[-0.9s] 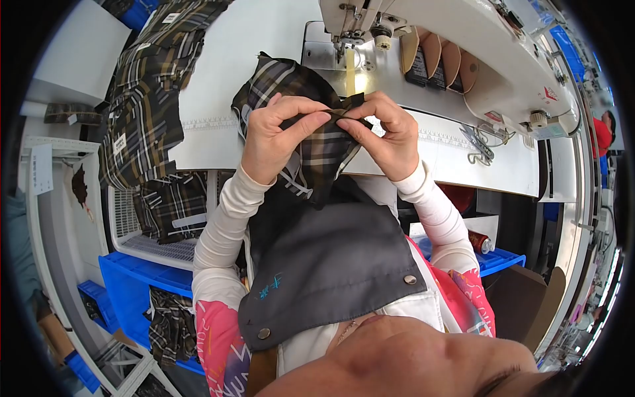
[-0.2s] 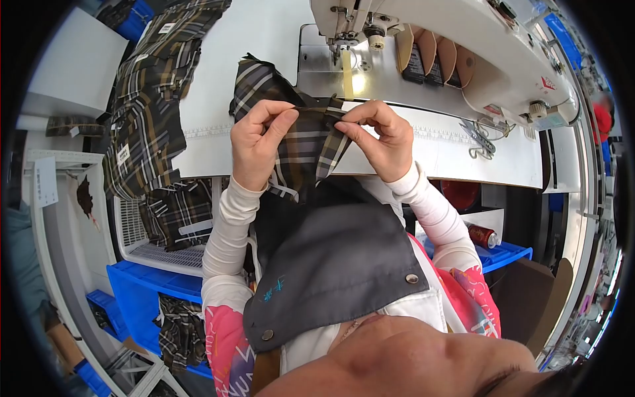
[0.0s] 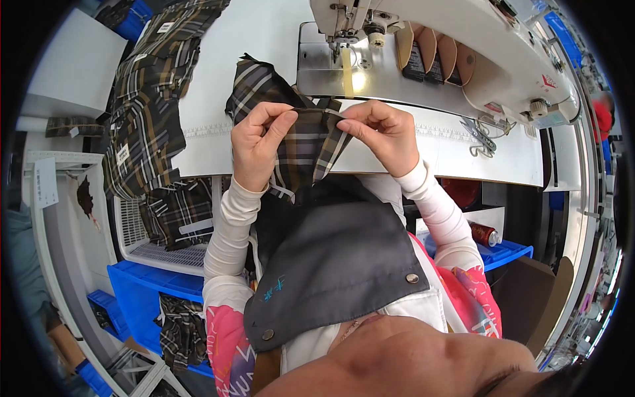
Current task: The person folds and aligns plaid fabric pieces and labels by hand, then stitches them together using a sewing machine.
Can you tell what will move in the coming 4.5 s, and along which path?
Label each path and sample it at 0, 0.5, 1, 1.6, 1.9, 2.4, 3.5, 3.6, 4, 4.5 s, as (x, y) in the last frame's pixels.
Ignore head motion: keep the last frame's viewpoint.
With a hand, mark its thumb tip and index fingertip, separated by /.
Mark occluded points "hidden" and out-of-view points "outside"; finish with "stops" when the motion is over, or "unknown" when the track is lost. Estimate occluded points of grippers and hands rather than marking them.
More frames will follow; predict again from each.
dark plaid fabric piece: (293, 127) (293, 126) (215, 126) (285, 90) (290, 80) (288, 70) (283, 46) (282, 41) (277, 27) (279, 39)
left hand: (292, 115)/(291, 113) (296, 117)/(293, 117) (188, 135)/(191, 125) (323, 71)/(316, 67) (332, 62)/(325, 54) (329, 57)/(328, 40) (322, 83)/(331, 72) (321, 76)/(329, 68) (322, 60)/(328, 55) (266, 58)/(266, 42)
right hand: (344, 125)/(343, 120) (342, 134)/(347, 132) (237, 146)/(220, 124) (344, 111)/(340, 102) (343, 99)/(343, 93) (342, 91)/(343, 86) (356, 85)/(344, 75) (357, 82)/(345, 73) (362, 75)/(353, 66) (377, 84)/(370, 72)

